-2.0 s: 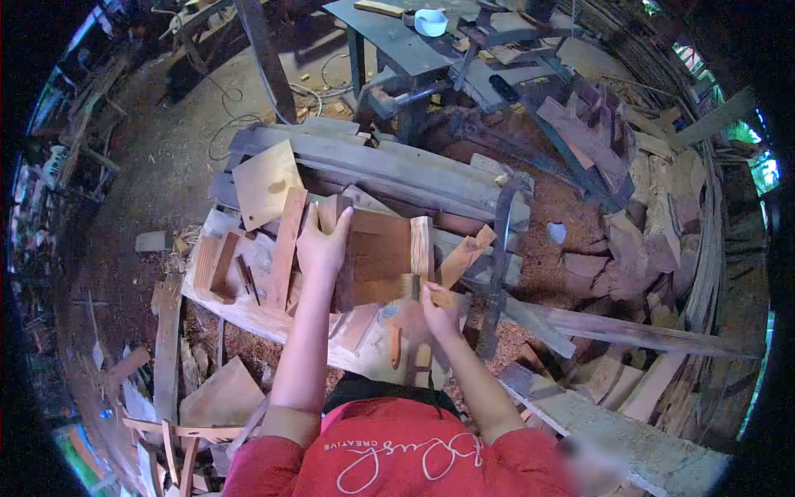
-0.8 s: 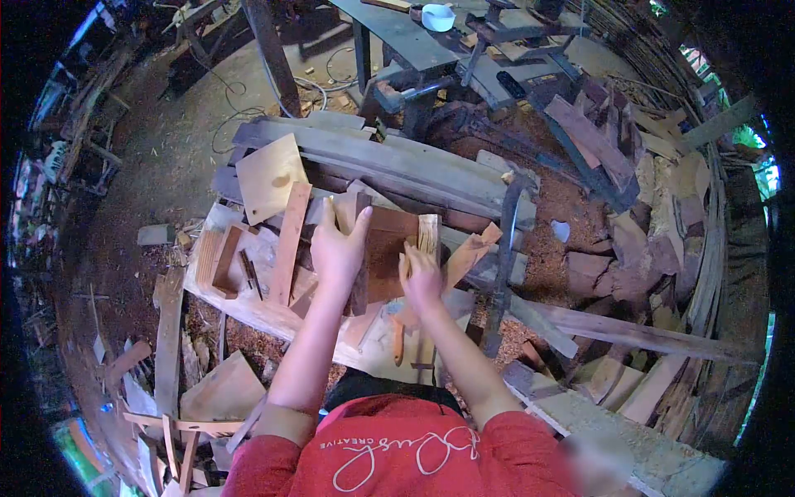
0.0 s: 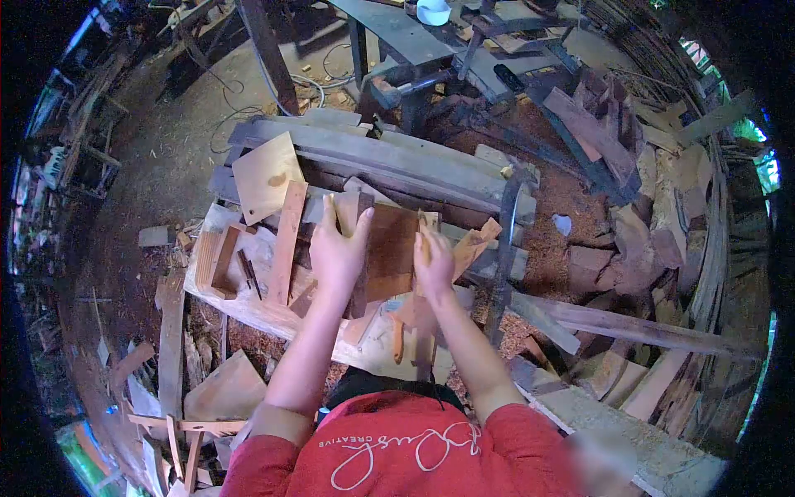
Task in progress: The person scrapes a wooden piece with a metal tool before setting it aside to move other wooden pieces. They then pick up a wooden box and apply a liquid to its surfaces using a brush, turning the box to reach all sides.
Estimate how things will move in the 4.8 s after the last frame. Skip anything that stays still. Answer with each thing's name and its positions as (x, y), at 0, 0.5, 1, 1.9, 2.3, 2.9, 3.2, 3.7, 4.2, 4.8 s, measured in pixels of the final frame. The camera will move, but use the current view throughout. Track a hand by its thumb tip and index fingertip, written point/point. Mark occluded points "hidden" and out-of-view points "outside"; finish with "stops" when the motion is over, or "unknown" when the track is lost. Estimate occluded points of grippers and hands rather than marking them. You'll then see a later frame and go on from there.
wooden box: (383, 252) (384, 254) (386, 254) (387, 256) (403, 229) (398, 237) (390, 249) (412, 235) (422, 235) (425, 244)
wide paintbrush with wooden handle: (424, 241) (414, 207) (424, 228) (456, 211) (464, 206) (463, 215) (459, 221) (496, 204) (486, 210) (512, 218)
left hand: (368, 214)/(323, 197) (375, 218)/(330, 197) (383, 221)/(337, 196) (379, 233)/(336, 205) (396, 244)/(360, 193) (389, 260)/(356, 207) (377, 272)/(344, 226) (386, 271)/(359, 217) (408, 269)/(378, 216) (410, 278)/(390, 226)
right hand: (423, 237)/(427, 229) (427, 201)/(417, 205) (423, 223)/(427, 217) (461, 205)/(458, 206) (458, 203)/(459, 199) (467, 206)/(459, 210) (461, 210)/(462, 212) (499, 198)/(498, 194) (479, 203)/(481, 199) (519, 206)/(511, 213)

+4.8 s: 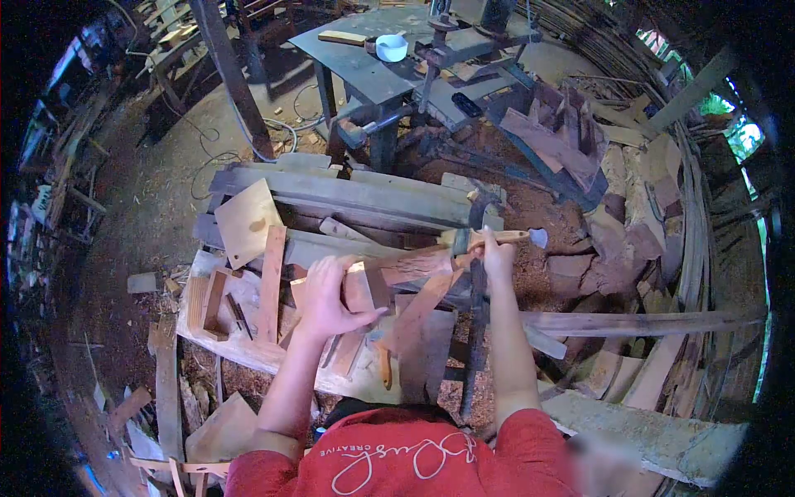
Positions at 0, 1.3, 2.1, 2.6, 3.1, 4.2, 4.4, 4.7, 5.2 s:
wooden box: (391, 273) (356, 273) (348, 268) (349, 268) (344, 283) stops
wide paintbrush with wooden handle: (477, 240) (422, 279) (417, 289) (422, 286) (385, 285) (380, 268) (422, 271) (395, 266) (424, 262)
left hand: (381, 305)/(358, 261) (304, 267)/(295, 254) (327, 295)/(293, 262) (322, 295)/(290, 266) (322, 318)/(290, 278) (322, 316)/(286, 277) (319, 309)/(284, 278) stops
right hand: (482, 227)/(475, 235) (416, 280)/(419, 273) (411, 285)/(411, 285) (432, 273)/(425, 279) (379, 280)/(379, 285) (391, 258)/(382, 261) (426, 258)/(422, 263) (388, 259)/(391, 266) (427, 249)/(420, 259)

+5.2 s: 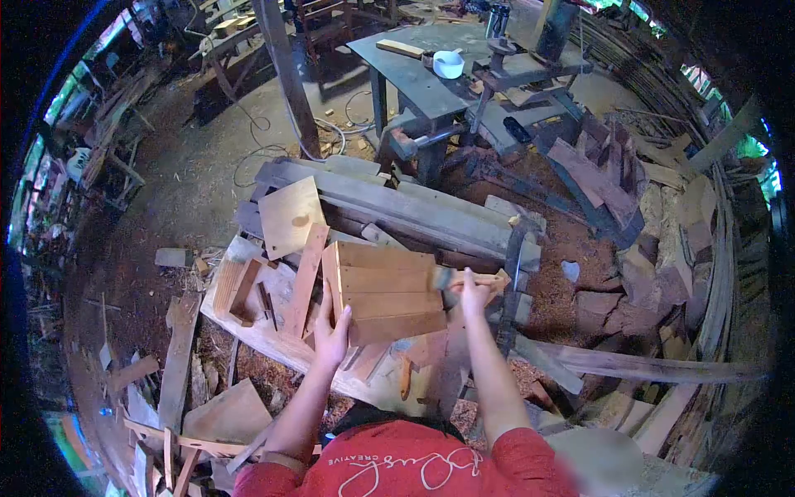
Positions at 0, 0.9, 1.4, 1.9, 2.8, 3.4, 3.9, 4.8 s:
wooden box: (381, 291) (384, 295) (384, 297) (393, 305) (397, 300) (405, 292) (408, 290) (391, 270)
wide paintbrush with wooden handle: (461, 280) (477, 276) (406, 246) (471, 265) (480, 263) (472, 272) (485, 272) (465, 292)
left hand: (351, 309)/(325, 279) (352, 314)/(326, 280) (354, 317)/(332, 281) (358, 336)/(333, 290) (382, 295)/(349, 283) (406, 296)/(367, 277) (402, 295)/(361, 277) (366, 239)/(340, 241)
right hand: (466, 267)/(457, 276) (471, 268)/(467, 277) (418, 237)/(408, 241) (470, 256)/(467, 262) (479, 262)/(477, 258) (486, 258)/(472, 261) (487, 262)/(480, 268) (459, 282)/(454, 286)

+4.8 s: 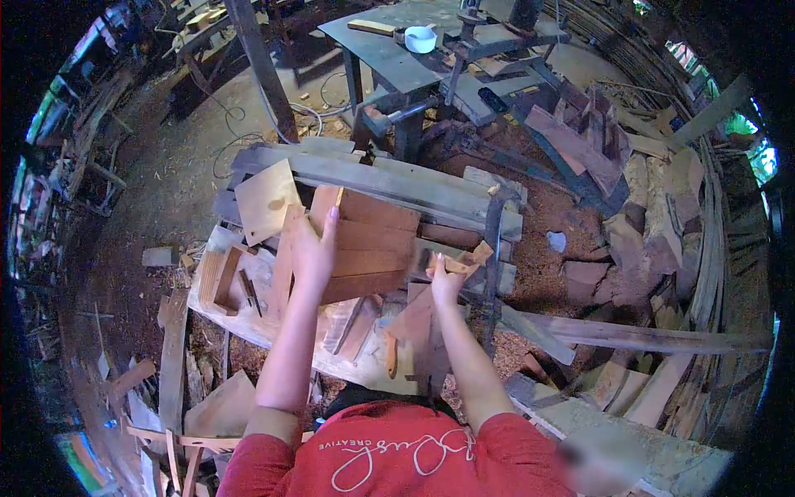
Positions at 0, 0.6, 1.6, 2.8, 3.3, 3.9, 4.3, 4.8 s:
wooden box: (363, 244) (375, 251) (362, 244) (358, 241) (356, 237) (348, 243) (348, 244) (339, 247)
wide paintbrush with wooden handle: (445, 263) (415, 223) (401, 251) (428, 272) (394, 267) (422, 271) (387, 274) (404, 269)
left hand: (334, 213)/(310, 218) (352, 211)/(344, 208) (335, 212)/(342, 214) (320, 209)/(332, 218) (319, 208)/(329, 218) (302, 214)/(316, 222) (300, 216)/(314, 229) (291, 223)/(307, 231)
right hand: (437, 253)/(433, 258) (434, 216)/(423, 219) (414, 243)/(407, 243) (424, 265)/(422, 269) (397, 258)/(395, 257) (418, 264)/(417, 266) (374, 268)/(376, 259) (406, 257)/(401, 262)

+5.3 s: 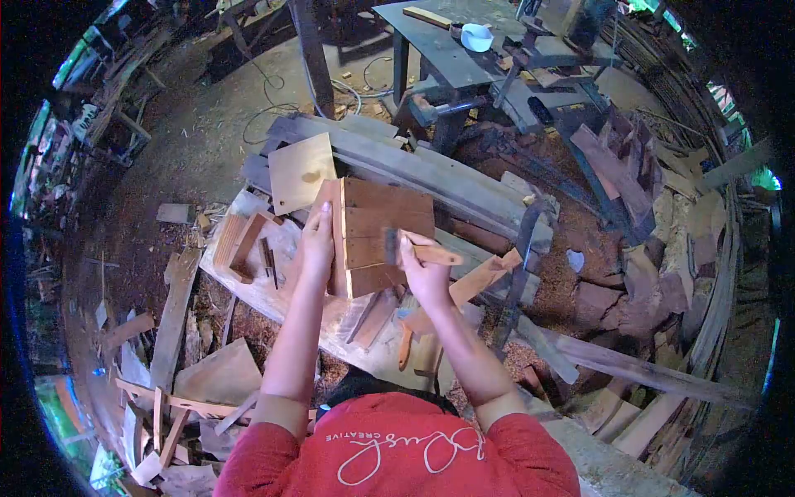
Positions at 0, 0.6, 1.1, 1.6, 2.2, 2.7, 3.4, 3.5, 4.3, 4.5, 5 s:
wooden box: (373, 236) (380, 244) (387, 240) (386, 242) (379, 238) (391, 240) (400, 239) (403, 240) (403, 244) stops
wide paintbrush with wooden handle: (412, 248) (465, 256) (405, 252) (468, 251) (445, 250) (424, 236) (459, 245) (442, 232) (467, 241) (443, 216) (475, 232)
left hand: (325, 206)/(343, 216) (338, 215)/(349, 216) (351, 209)/(362, 216) (342, 212)/(353, 218) (332, 209)/(347, 215) (355, 206)/(363, 208) (368, 208)/(372, 214) (373, 204)/(375, 207) (369, 211)/(374, 214) (370, 212)/(372, 213) (353, 219)/(359, 223)
right hand: (406, 243)/(406, 238) (456, 247)/(457, 250) (408, 246)/(401, 235) (459, 242)/(458, 242) (446, 240)/(440, 237) (427, 229)/(424, 220) (448, 235)/(448, 231) (447, 225)/(445, 213) (459, 231)/(458, 229) (458, 209)/(450, 199) (472, 225)/(470, 225)

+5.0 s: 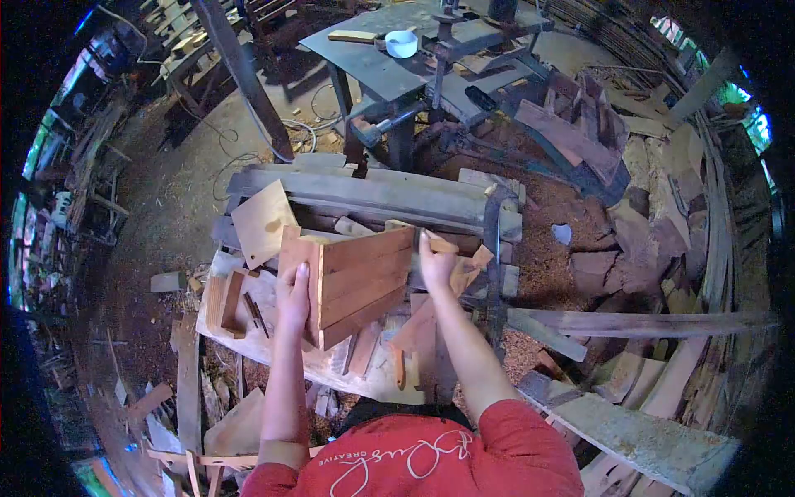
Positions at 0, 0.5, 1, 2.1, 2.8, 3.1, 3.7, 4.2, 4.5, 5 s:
wooden box: (352, 278) (351, 278) (351, 279) (354, 270) (342, 260) (351, 255) (345, 246) (348, 244) (345, 251) (347, 256)
wide paintbrush with wooden handle: (432, 242) (382, 260) (436, 257) (434, 272) (414, 279) (412, 283) (439, 284) (393, 268) (427, 279) (391, 260)
left hand: (302, 265)/(311, 266) (299, 257)/(311, 259) (301, 258)/(312, 262) (305, 244)/(312, 246) (293, 234)/(302, 240) (307, 224)/(316, 232) (304, 217)/(311, 226) (309, 216)/(316, 226) (302, 223)/(308, 228) (295, 233)/(305, 243)
right hand: (428, 236)/(426, 236) (384, 255)/(377, 249) (425, 251)/(426, 249) (426, 265)/(426, 263) (413, 271)/(411, 276) (407, 276)/(410, 274) (431, 278)/(429, 281) (399, 258)/(390, 257) (425, 270)/(421, 273) (391, 252)/(386, 250)

